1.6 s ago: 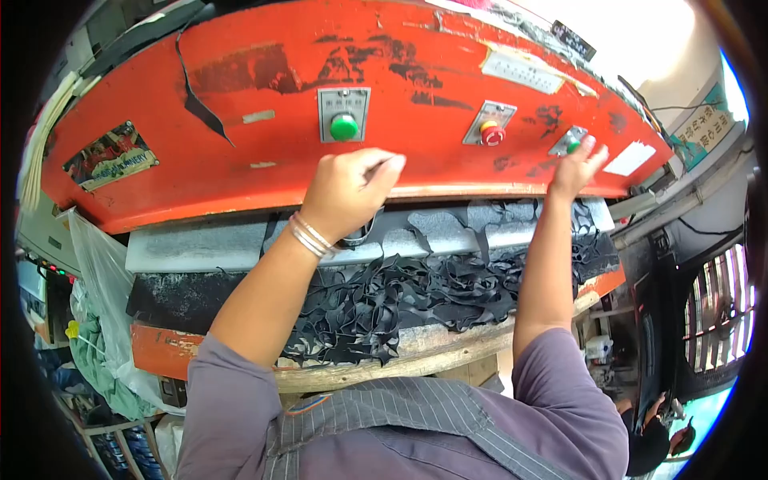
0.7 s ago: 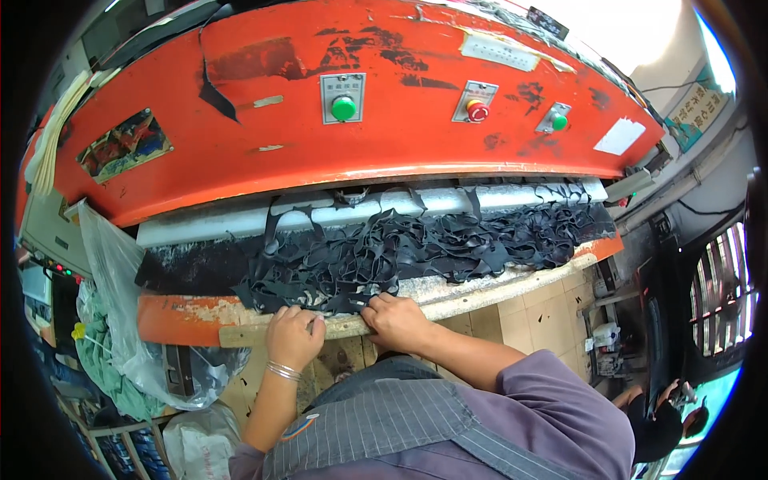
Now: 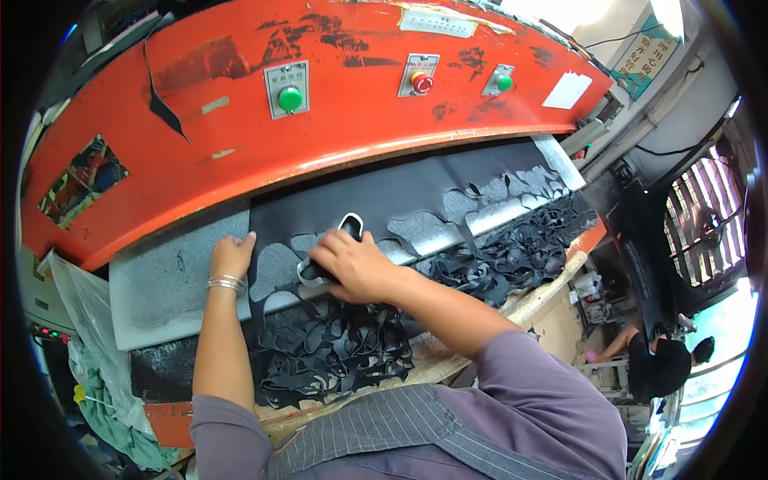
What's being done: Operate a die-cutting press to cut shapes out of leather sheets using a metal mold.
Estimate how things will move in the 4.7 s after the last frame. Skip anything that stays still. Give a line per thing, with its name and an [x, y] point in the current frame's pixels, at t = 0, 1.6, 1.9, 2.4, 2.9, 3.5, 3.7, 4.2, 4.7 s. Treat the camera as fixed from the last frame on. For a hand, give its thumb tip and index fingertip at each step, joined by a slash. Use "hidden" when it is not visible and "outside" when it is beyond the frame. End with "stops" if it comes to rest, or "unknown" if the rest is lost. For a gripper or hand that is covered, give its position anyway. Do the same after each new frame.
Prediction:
large metal cutting die: [331, 252] [410, 327] stops
small curved metal cutting die: hidden hidden [387, 228] [381, 239] [379, 245] [383, 260] [379, 258] [371, 253] [364, 249]
black leather sheet: [396, 198] [405, 214] stops
sliding press table with wooden handle bar: [366, 270] [366, 270] [366, 270] [366, 270] [366, 270] [366, 270] [366, 270] [376, 276] [381, 280]
left hand: [251, 235]/[239, 248] [324, 284]/[318, 271] [346, 276]/[345, 256] [361, 276]/[349, 241] [359, 285]/[339, 249] [343, 194]/[336, 201] [344, 276]/[335, 285] [364, 381]/[360, 381] [343, 348]/[340, 345]
right hand: [335, 288]/[315, 254] [444, 5]/outside [378, 241]/[373, 210] [395, 239]/[372, 226] [391, 250]/[377, 225] [549, 106]/[571, 100] [511, 176]/[533, 149] [434, 368]/[427, 351] [367, 256]/[350, 237]

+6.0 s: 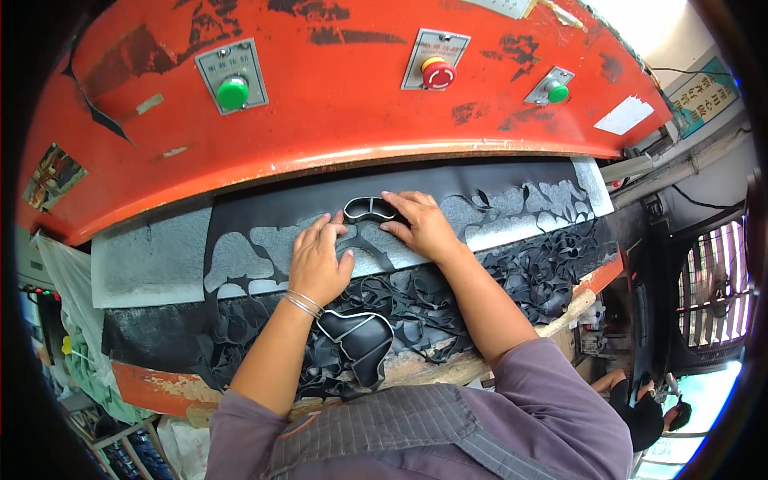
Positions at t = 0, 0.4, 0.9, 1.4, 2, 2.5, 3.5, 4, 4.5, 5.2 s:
small curved metal cutting die: [371, 210] [369, 223] [360, 211] [354, 203] [412, 195] [412, 197] hidden hidden [389, 171] [414, 305]
black leather sheet: [396, 190] [396, 190] [396, 190] [396, 190] [396, 190] [396, 190] [396, 190] [396, 190] [396, 190] [397, 159]
sliding press table with wooden handle bar: [366, 270] [366, 270] [366, 270] [371, 265] [366, 259] [366, 259] [366, 259] [373, 251] [370, 231] [351, 250]
left hand: [346, 253]/[339, 230] [257, 164]/[258, 175] [318, 378]/[312, 381] [311, 385]/[309, 382] [341, 269]/[343, 254] [373, 217]/[367, 169] [251, 196]/[246, 215] [297, 369]/[292, 369] [265, 357]/[262, 355] [214, 188]/[191, 188]
right hand: [385, 228]/[387, 191] [583, 102]/[608, 102] [477, 203]/[486, 183] [351, 218]/[364, 193] [408, 210]/[423, 180] [416, 215]/[432, 194] [549, 126]/[587, 125] [366, 248]/[374, 221] [363, 178]/[384, 157] [408, 312]/[403, 282]

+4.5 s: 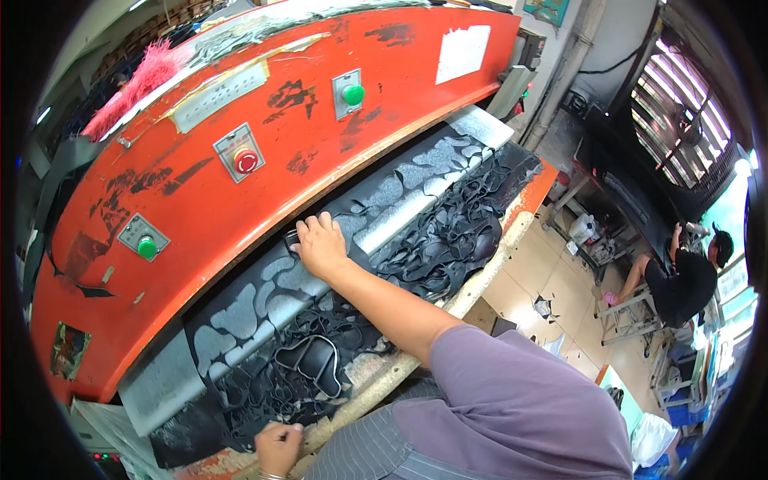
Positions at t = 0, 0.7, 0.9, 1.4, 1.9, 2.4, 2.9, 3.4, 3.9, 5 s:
large metal cutting die: [311, 362] [311, 362] [311, 362] [311, 362] [311, 362] [311, 362] [347, 392] [344, 374] [361, 362] [249, 338]
small curved metal cutting die: [294, 240] [356, 332] [366, 340] [366, 340] [366, 340] [366, 340] [366, 340] [366, 340] [366, 340] hidden
black leather sheet: [324, 216] [311, 223] [303, 238] [323, 241] [333, 223] [322, 241] [321, 248] [291, 277] stops
sliding press table with wooden handle bar: [342, 288] [343, 317] stops
left hand: [292, 427]/[290, 428] [198, 316]/[182, 324] [204, 331]/[197, 345] [215, 349]/[215, 364] [201, 373]/[201, 391] [206, 407]/[208, 423] [230, 407]/[223, 409] [364, 374]/[341, 351] [333, 364]/[325, 352] [261, 359]/[224, 347]
right hand: [295, 252]/[302, 226] [387, 339]/[369, 316] [387, 299]/[378, 286] [416, 194]/[414, 180] [447, 220]/[460, 200] [444, 201]/[447, 183] [374, 380]/[346, 364] [421, 348]/[399, 324] [393, 375]/[389, 337] [283, 332]/[248, 314]

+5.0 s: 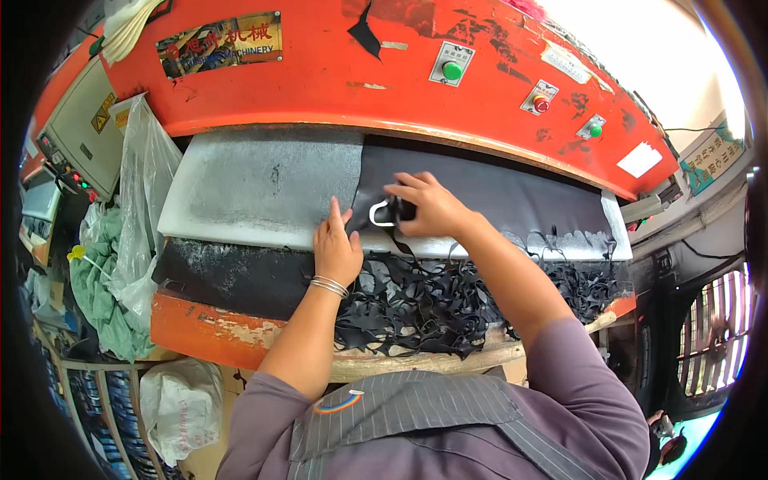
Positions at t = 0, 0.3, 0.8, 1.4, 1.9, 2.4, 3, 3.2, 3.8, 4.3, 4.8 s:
large metal cutting die: [394, 212] [374, 207] [377, 209] [375, 213] hidden hidden [391, 205] [422, 195] [427, 206] [424, 209] [421, 210]
sliding press table with wooden handle bar: [396, 252] [396, 252] [396, 252] [396, 252] [396, 252] [380, 281] [403, 273] stops
left hand: [350, 238]/[329, 200] [346, 246]/[322, 208] [337, 248]/[315, 212] [346, 223]/[336, 198] [470, 211]/[447, 226] [378, 349]/[366, 356] [353, 274]/[344, 250] [383, 236]/[372, 204] [393, 233]/[374, 194] [400, 194]/[394, 177] [437, 253]/[418, 260]
right hand: [410, 232]/[392, 194] [393, 228]/[389, 184] [405, 241]/[405, 205] [498, 203]/[521, 180] [627, 191]/[630, 192] [419, 217]/[417, 195] [388, 183]/[383, 175] [445, 183]/[449, 168] [433, 246]/[445, 206] [558, 175]/[569, 163] [538, 238]/[555, 218]

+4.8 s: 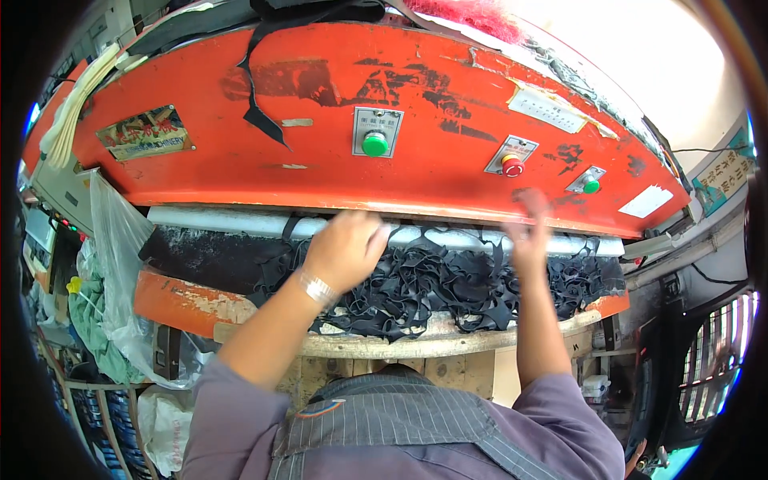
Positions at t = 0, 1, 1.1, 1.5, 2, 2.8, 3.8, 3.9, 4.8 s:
large metal cutting die: [385, 202] [384, 206] [382, 203] [434, 204] [442, 213] [410, 207] hidden hidden [405, 208]
sliding press table with wooden handle bar: [384, 270] [384, 270] [384, 270] [384, 270] [384, 270] [384, 270] [384, 270] [405, 263] [389, 264]
left hand: [385, 235]/[369, 242] [372, 261]/[372, 240] [369, 258]/[371, 238] [402, 236]/[398, 201] [401, 244]/[397, 207] [365, 202]/[361, 184] [376, 258]/[361, 268] [386, 314]/[375, 319] [414, 313]/[407, 291]
right hand: [504, 229]/[525, 208] [372, 204]/[365, 204] [382, 197]/[374, 196] [446, 203]/[458, 202] [466, 242]/[469, 214] [495, 198]/[511, 174] [500, 234]/[517, 205] [442, 321]/[444, 285] [420, 225]/[405, 180]

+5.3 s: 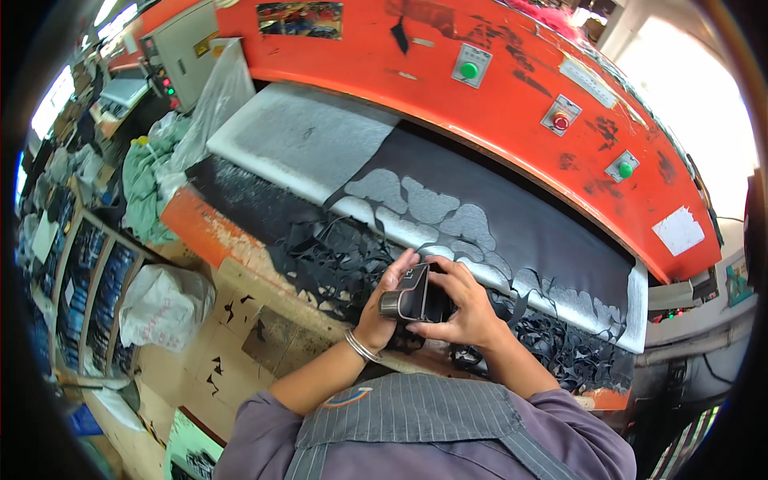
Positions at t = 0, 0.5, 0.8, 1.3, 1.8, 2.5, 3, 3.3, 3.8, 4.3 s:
large metal cutting die: [415, 294] [375, 352] [450, 276] hidden hidden hidden hidden [532, 250] [499, 230] [503, 234]
stack of cut black leather pieces: [422, 298] [380, 360] [296, 396] outside outside outside hidden hidden hidden hidden
left hand: [387, 271]/[409, 252] [310, 338]/[345, 347] [255, 403]/[273, 390] outside [353, 407]/[344, 411] [452, 366]/[443, 372] [400, 402]/[396, 408] [392, 282]/[387, 284] [464, 236]/[461, 200] [470, 244]/[468, 202]
right hand: [415, 330]/[427, 277] [385, 381]/[382, 347] [450, 311]/[461, 282] [499, 243]/[486, 239] [507, 252]/[499, 246] [543, 293]/[540, 277] [551, 336]/[557, 325] [531, 281]/[540, 277] [486, 259]/[514, 226] [490, 260]/[518, 240]

